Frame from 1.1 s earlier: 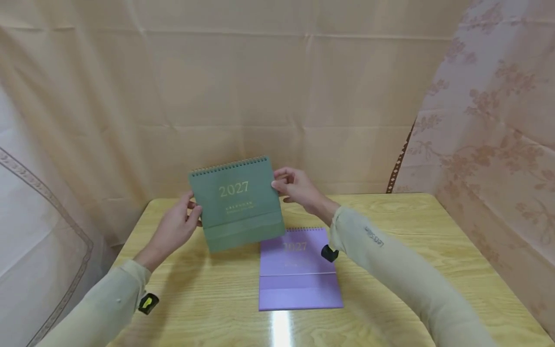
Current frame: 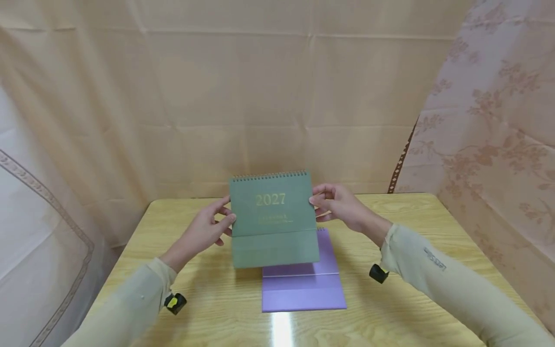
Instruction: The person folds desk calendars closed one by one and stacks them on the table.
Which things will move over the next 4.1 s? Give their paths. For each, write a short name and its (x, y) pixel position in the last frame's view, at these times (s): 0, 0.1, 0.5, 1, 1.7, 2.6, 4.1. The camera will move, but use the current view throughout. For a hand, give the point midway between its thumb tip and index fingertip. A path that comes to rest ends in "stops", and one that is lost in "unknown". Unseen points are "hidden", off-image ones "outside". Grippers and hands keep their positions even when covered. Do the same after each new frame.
green 2027 desk calendar: (273, 220) (275, 222) (282, 231) (291, 247) (297, 260) (299, 266) (301, 266)
left hand: (235, 205) (236, 207) (244, 215) (255, 232) (262, 243) (270, 256) (275, 268)
right hand: (312, 198) (313, 200) (320, 210) (326, 226) (330, 239) stops

